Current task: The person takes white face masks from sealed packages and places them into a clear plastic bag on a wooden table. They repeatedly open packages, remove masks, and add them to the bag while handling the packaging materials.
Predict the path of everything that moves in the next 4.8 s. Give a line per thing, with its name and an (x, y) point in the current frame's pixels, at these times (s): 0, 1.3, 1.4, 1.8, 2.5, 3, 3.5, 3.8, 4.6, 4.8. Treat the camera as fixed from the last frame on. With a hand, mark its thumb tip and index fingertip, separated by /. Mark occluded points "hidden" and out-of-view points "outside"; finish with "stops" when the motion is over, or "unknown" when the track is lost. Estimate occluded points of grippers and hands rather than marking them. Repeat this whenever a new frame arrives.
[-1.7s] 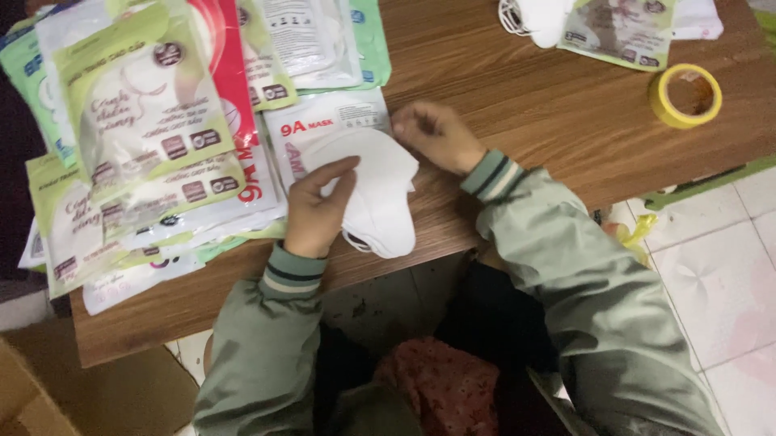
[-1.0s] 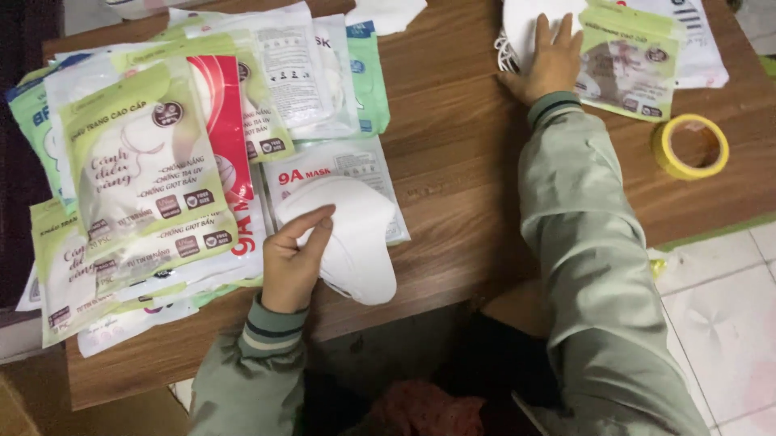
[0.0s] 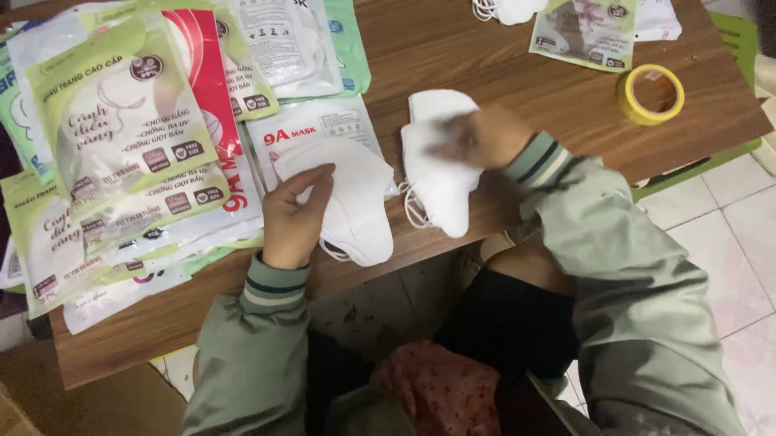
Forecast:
stack of white face masks: (348, 196) (336, 199) (329, 205) (356, 206) (356, 200) (356, 200) (356, 200) (352, 196) stops
pile of white face masks: (443, 157) (446, 120) stops
white face mask: hidden (417, 188) (395, 202) (368, 208) (361, 202) (361, 202) (361, 202) (357, 198) hidden hidden
white face mask: hidden hidden hidden hidden (448, 143) (448, 143) (447, 143) (448, 114) (380, 208) (381, 207)
left hand: (328, 176)/(331, 165) (318, 165)/(329, 168) (323, 165)/(339, 169) (337, 178)/(340, 179) (330, 176)/(334, 174) (330, 177)/(330, 173) (331, 177)/(331, 172) (325, 174)/(330, 173) (337, 171)/(349, 174) (349, 176)/(352, 177)
right hand: (428, 144)/(442, 125) (409, 140)/(411, 127) (390, 156)/(390, 148) (377, 164)/(376, 156) (439, 141)/(455, 79) (440, 139)/(453, 77) (455, 104)/(455, 97) (468, 74)/(476, 74) (376, 162)/(376, 158) (373, 162)/(373, 158)

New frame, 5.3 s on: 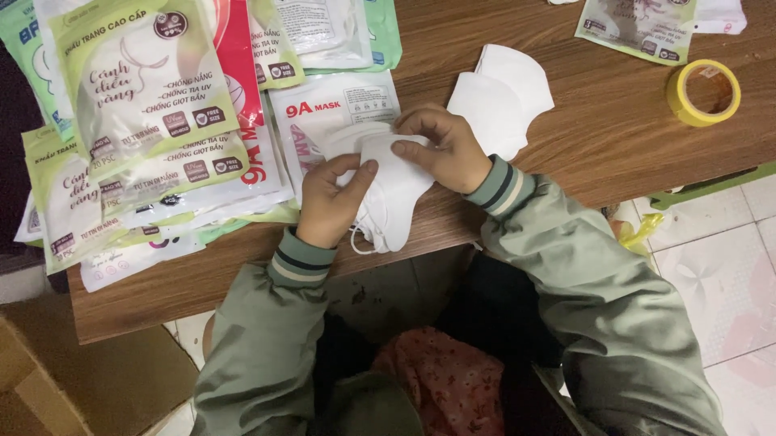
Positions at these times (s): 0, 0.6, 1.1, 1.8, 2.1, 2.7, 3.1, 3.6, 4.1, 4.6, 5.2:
white face mask: (393, 188) (387, 191) (389, 191) (396, 195) (390, 192) (383, 180) (386, 184) (379, 178) hidden hidden hidden
white face mask: hidden hidden hidden hidden hidden (473, 132) (477, 131) (482, 104) (404, 200) (390, 190) (391, 189)
left hand: (371, 159)/(373, 158) (360, 154)/(360, 153) (370, 157)/(369, 156) (383, 165)/(380, 162) (378, 162)/(379, 164) (361, 159)/(364, 149) (365, 166)/(377, 161) (351, 157)/(359, 145) (377, 155)/(377, 151) (361, 157)/(366, 157) (362, 158)/(366, 159)
right hand: (393, 143)/(396, 136) (393, 148)/(398, 140) (392, 150)/(396, 142) (393, 151)/(394, 141) (401, 128)/(400, 123) (464, 130)/(483, 76) (475, 106)/(490, 75) (495, 66)/(508, 63) (389, 158)/(389, 150) (467, 109)/(483, 76) (476, 126)/(488, 84)

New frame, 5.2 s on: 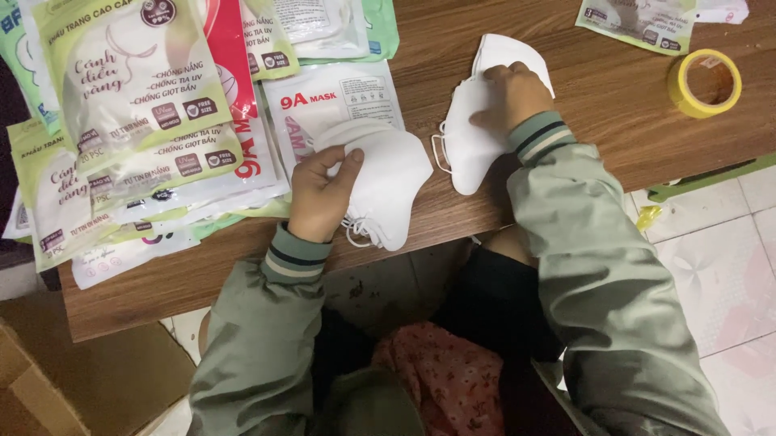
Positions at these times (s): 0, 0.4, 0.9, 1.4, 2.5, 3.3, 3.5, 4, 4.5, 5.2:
stack of white face masks: (381, 179) (379, 179) (378, 179) (378, 178) (375, 176) (363, 178) (363, 177) (376, 178) (374, 169) (369, 167)
white face mask: (473, 131) (472, 133) (471, 135) (472, 136) (480, 127) (399, 196) (400, 195) (386, 179) (381, 170) (371, 163)
white face mask: hidden hidden hidden hidden hidden hidden hidden (465, 136) (469, 137) (439, 167)
left hand: (359, 153)/(363, 155) (356, 150)/(364, 157) (356, 150)/(365, 153) (356, 150)/(363, 164) (352, 150)/(357, 150) (363, 149)/(367, 152) (367, 153)/(369, 153) (352, 150)/(352, 149) (347, 138)/(358, 140) (344, 138)/(345, 165)
right hand: (475, 120)/(487, 77) (493, 74)/(493, 75) (473, 127)/(485, 94) (478, 123)/(483, 99) (497, 82)/(491, 61) (387, 160)/(388, 154) (385, 162)/(386, 155) (456, 105)/(459, 82) (487, 115)/(482, 89) (444, 118)/(451, 109)

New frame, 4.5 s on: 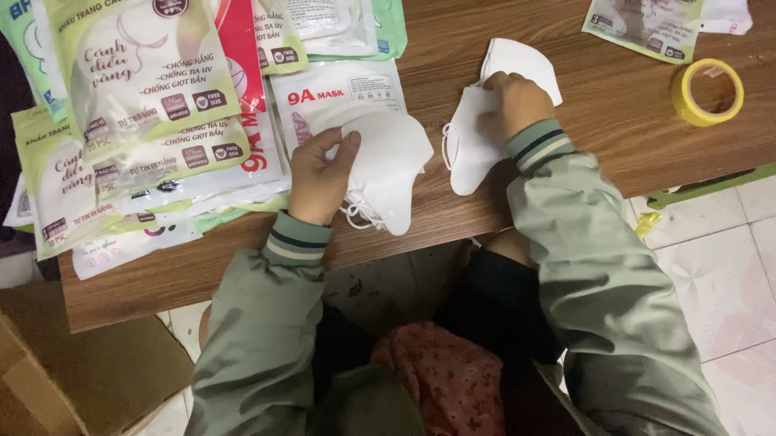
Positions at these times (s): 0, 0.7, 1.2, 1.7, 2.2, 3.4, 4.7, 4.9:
stack of white face masks: (381, 166) (376, 164) (384, 181) (394, 177) (382, 164) (372, 163) (379, 168) (378, 168)
pile of white face masks: (507, 87) (507, 87) (507, 87) (507, 87) (508, 94) (482, 104) stops
white face mask: (474, 138) (445, 166) (411, 186) (400, 178) (388, 166) (375, 166) hidden hidden
white face mask: hidden hidden hidden hidden (511, 94) (449, 140) (384, 168) (383, 168)
left hand: (355, 134)/(365, 136) (352, 133)/(352, 160) (376, 142)/(389, 138) (376, 150)/(359, 110) (352, 145)/(361, 130) (360, 138)/(363, 129) (357, 142)/(367, 142) (357, 141)/(366, 138)
right hand: (493, 117)/(488, 91) (451, 117)/(458, 109) (404, 148)/(407, 140) (401, 158)/(399, 133) (516, 67)/(523, 52) (458, 93)/(465, 91) (478, 106)/(508, 58) (479, 105)/(505, 54)

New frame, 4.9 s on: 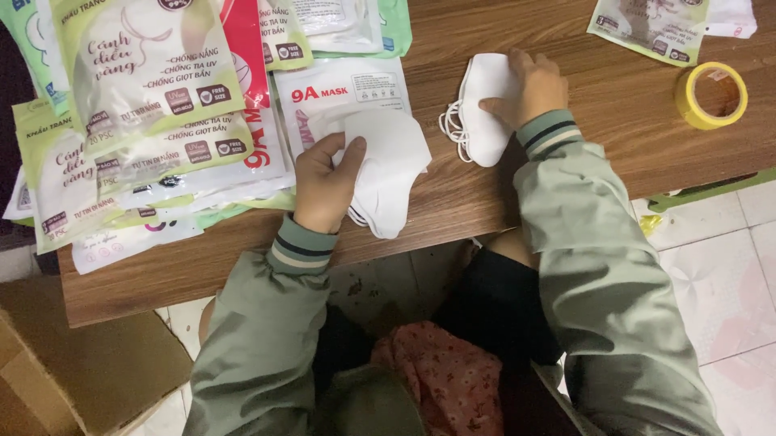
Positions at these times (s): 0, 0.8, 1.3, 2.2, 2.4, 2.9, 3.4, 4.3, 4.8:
stack of white face masks: (382, 167) (369, 170) (385, 173) (389, 168) (385, 161) (379, 161) (380, 151) (379, 165) (378, 165)
pile of white face masks: (487, 107) (487, 107) (487, 107) (487, 107) (487, 107) (481, 116) (481, 122) stops
white face mask: (489, 107) (416, 158) (406, 174) (395, 170) (389, 161) (382, 161) (385, 142) (383, 163) (380, 165)
white face mask: hidden hidden hidden (487, 112) (487, 112) (485, 116) (482, 122) (478, 125) (462, 134)
left hand: (361, 140)/(370, 137) (360, 136)/(378, 138) (373, 134)/(383, 140) (363, 136)/(368, 161) (356, 125)/(363, 150) (355, 130)/(363, 135) (353, 132)/(345, 168) (347, 130)/(361, 124) (352, 132)/(362, 120)
right hand: (483, 105)/(511, 54) (422, 116)/(428, 117) (406, 131)/(409, 126) (470, 88)/(494, 63) (484, 105)/(508, 65) (483, 108)/(516, 68) (481, 111)/(503, 77) (479, 115)/(494, 96) (475, 98)/(469, 85)

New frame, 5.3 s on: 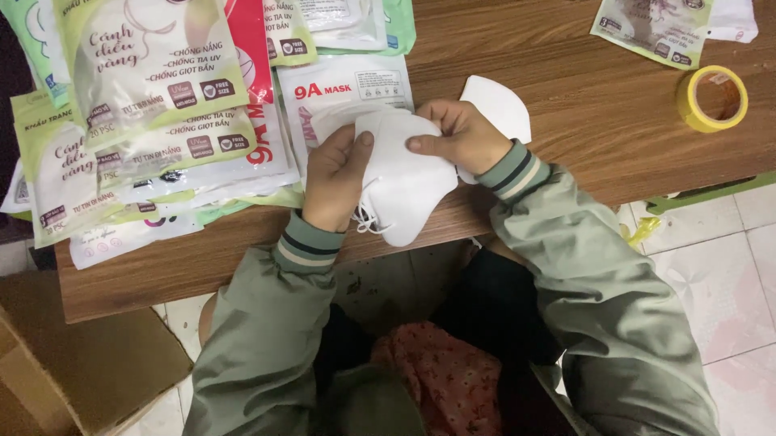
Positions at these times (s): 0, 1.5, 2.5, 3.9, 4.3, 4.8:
pile of white face masks: (495, 114) (495, 114) (495, 114) (495, 114) (476, 140) (474, 143)
white face mask: (495, 114) (478, 130) (407, 179) (395, 169) stops
left hand: (366, 129)/(378, 124) (352, 138)/(366, 120) (378, 140)/(384, 135) (359, 131)/(367, 122) stops
right hand: (407, 144)/(411, 137) (490, 105)/(496, 85) (432, 107)/(429, 104) (498, 106)/(498, 96) (476, 122)/(494, 101) (476, 123)/(495, 102)

